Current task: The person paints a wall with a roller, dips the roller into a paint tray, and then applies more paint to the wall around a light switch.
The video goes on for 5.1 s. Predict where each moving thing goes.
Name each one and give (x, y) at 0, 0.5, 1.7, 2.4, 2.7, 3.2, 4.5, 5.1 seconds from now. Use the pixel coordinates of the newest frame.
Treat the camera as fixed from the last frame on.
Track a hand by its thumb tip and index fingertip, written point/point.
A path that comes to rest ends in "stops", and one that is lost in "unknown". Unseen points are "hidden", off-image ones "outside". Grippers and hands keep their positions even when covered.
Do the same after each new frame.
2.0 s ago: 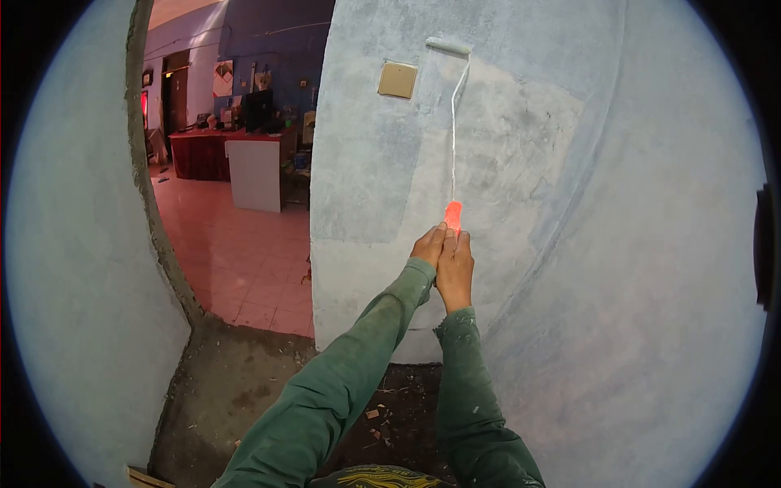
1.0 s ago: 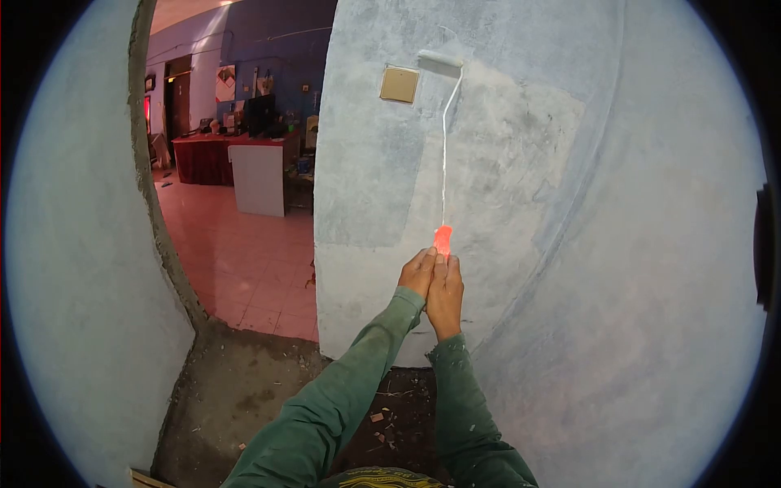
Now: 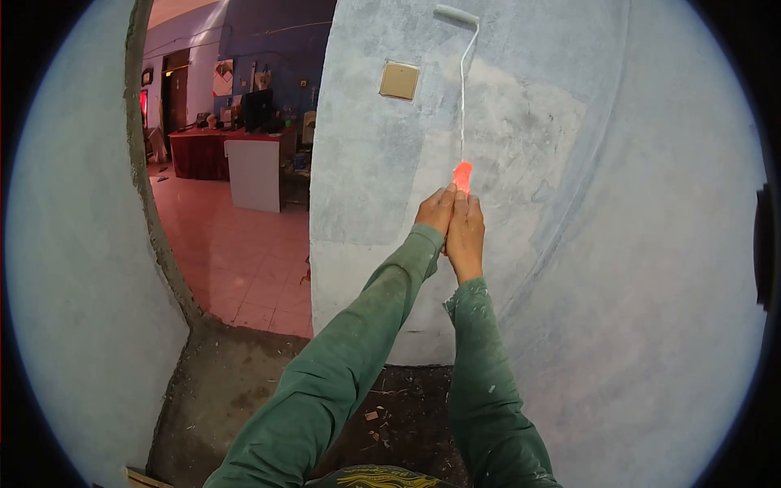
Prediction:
long paint roller with orange handle: (463, 116) (449, 178) (467, 168) (481, 135) (464, 188) (478, 153) (426, 287) (414, 315)
left hand: (453, 184)/(461, 196) (436, 255)/(444, 257) (456, 242)/(461, 244) (469, 204)/(476, 216) (453, 262)/(459, 264) (469, 226)/(474, 233) (416, 358)/(419, 357) (405, 381)/(409, 380)
right hand: (467, 194)/(459, 203) (448, 262)/(446, 268) (467, 249)/(464, 258) (481, 211)/(474, 225) (465, 271)/(459, 279) (482, 235)/(474, 246) (424, 363)/(428, 363) (414, 386)/(417, 383)

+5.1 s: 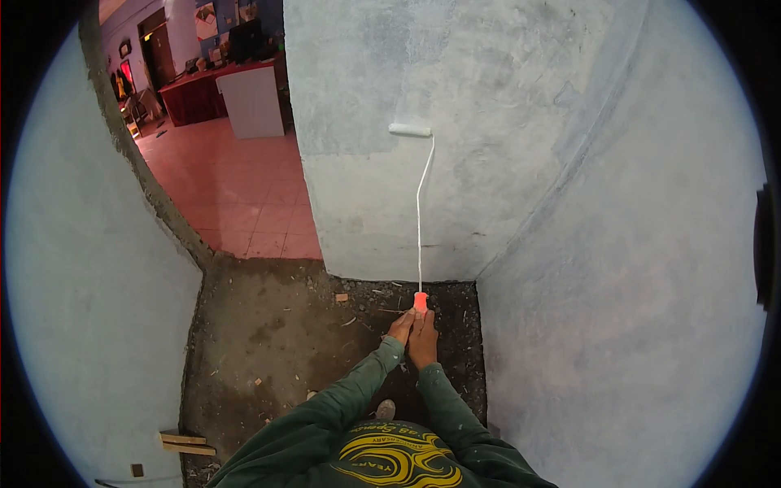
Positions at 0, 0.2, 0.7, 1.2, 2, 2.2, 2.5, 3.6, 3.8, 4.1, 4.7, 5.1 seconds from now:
long paint roller with orange handle: (419, 232) (416, 240) (416, 237) (425, 188) (423, 194) (418, 216) (415, 235) (417, 234) (419, 224) (421, 227) (415, 239) (419, 237)
left hand: (410, 309)/(417, 306) (410, 316)/(415, 312) (418, 312)/(422, 313) (426, 276)/(422, 280) (424, 280)/(422, 285) (422, 297)/(421, 303) (420, 309)/(420, 315) (420, 310)/(419, 315) (423, 303)/(420, 308) (424, 307)/(420, 312) (420, 314)/(416, 320) (422, 316)/(418, 321)
right hand: (419, 316)/(424, 312) (417, 320)/(422, 316) (419, 318)/(422, 318) (419, 287)/(427, 286) (415, 293)/(424, 291) (414, 307)/(421, 306) (416, 318)/(418, 316) (422, 316)/(422, 317) (424, 309)/(423, 312) (422, 315)/(424, 315) (418, 320)/(419, 322) (422, 322)/(424, 323)

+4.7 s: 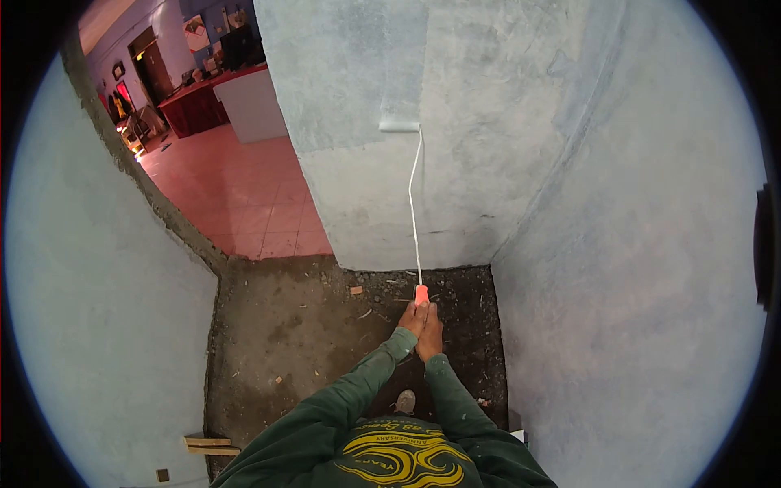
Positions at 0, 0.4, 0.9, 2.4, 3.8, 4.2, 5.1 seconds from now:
long paint roller with orange handle: (415, 227) (417, 224) (416, 217) (406, 226) (397, 239) (398, 210) (419, 184)
left hand: (425, 303)/(422, 310) (427, 305)/(424, 310) (427, 298)/(423, 302) (416, 304)/(415, 308) (408, 313)/(408, 320) (408, 294)/(408, 299) (424, 281)/(422, 285)
right hand: (422, 310)/(424, 311) (425, 311)/(428, 312) (425, 304)/(426, 305) (412, 311)/(416, 312) (400, 322)/(407, 322) (400, 303)/(406, 302) (418, 291)/(419, 286)

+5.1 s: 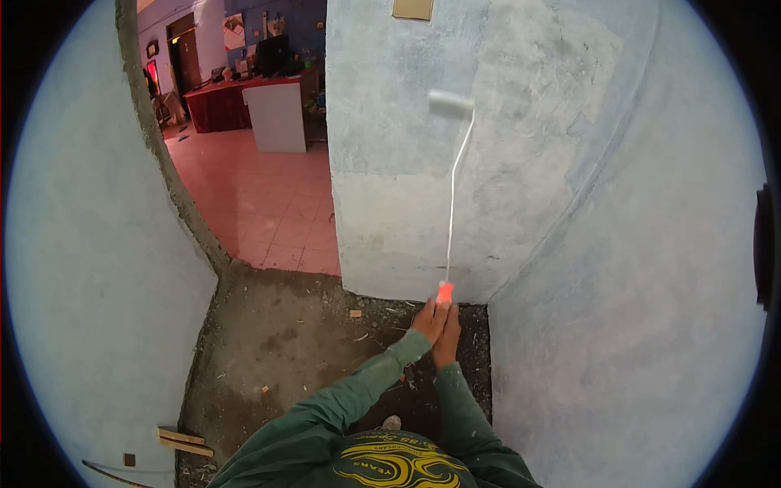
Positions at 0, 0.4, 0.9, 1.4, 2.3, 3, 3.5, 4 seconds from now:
long paint roller with orange handle: (451, 218) (437, 260) (448, 223) (469, 166) (496, 61) (495, 74) (468, 168) (445, 235)
left hand: (444, 304)/(440, 308) (436, 330)/(434, 334) (445, 303)/(440, 308) (464, 252)/(458, 261) (497, 141)/(488, 158) (498, 155)/(486, 171) (465, 251)/(458, 260) (443, 308)/(438, 314)
right hand: (440, 311)/(440, 308) (435, 336)/(438, 337) (443, 311)/(447, 310) (459, 263)/(467, 264) (484, 160)/(498, 158) (485, 175)/(496, 175) (456, 265)/(464, 265) (428, 325)/(443, 319)

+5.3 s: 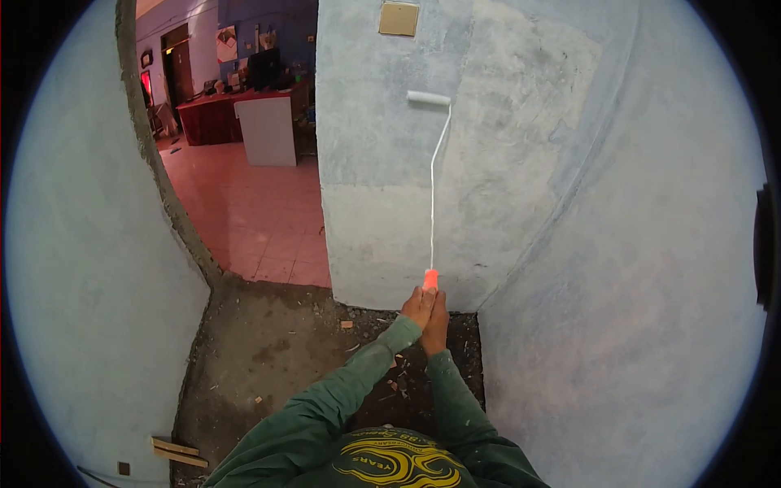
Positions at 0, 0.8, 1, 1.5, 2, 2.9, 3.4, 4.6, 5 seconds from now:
long paint roller with orange handle: (432, 207) (418, 235) (426, 207) (456, 118) (461, 143) (473, 67) (461, 118) (459, 108) (445, 243)
left hand: (431, 290)/(426, 297) (418, 310)/(414, 317) (422, 287)/(416, 294) (450, 196)/(444, 211) (456, 229)/(449, 239) (474, 139)/(468, 159) (463, 200)/(455, 212) (461, 192)/(453, 204) (434, 335)/(435, 332)
right hand: (424, 299)/(431, 300) (410, 321)/(417, 320) (415, 298)/(421, 298) (440, 214)/(451, 214) (446, 243)/(455, 242) (462, 158)/(474, 159) (451, 215)/(461, 214) (456, 203)/(459, 205) (437, 337)/(435, 337)

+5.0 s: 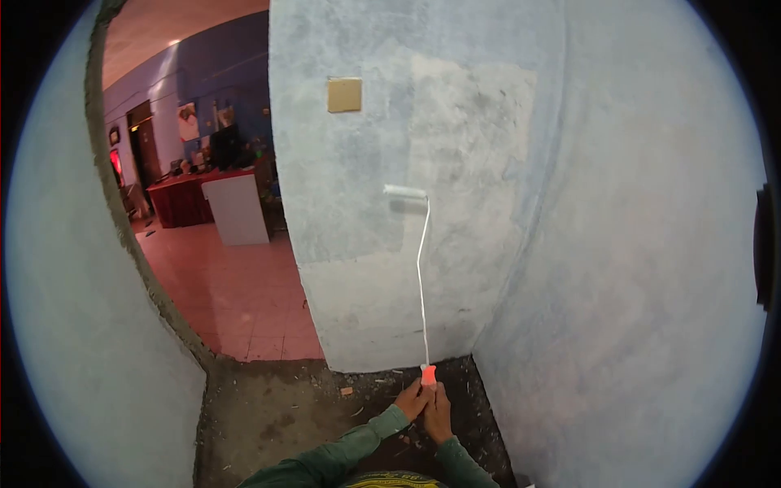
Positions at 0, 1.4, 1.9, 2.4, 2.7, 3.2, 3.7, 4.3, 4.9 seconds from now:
long paint roller with orange handle: (422, 303) outside outside outside outside outside outside outside outside
left hand: (430, 387)/(430, 384) (348, 471)/(347, 473) outside outside outside outside outside outside outside
right hand: (432, 389)/(431, 389) outside outside outside outside outside outside outside outside

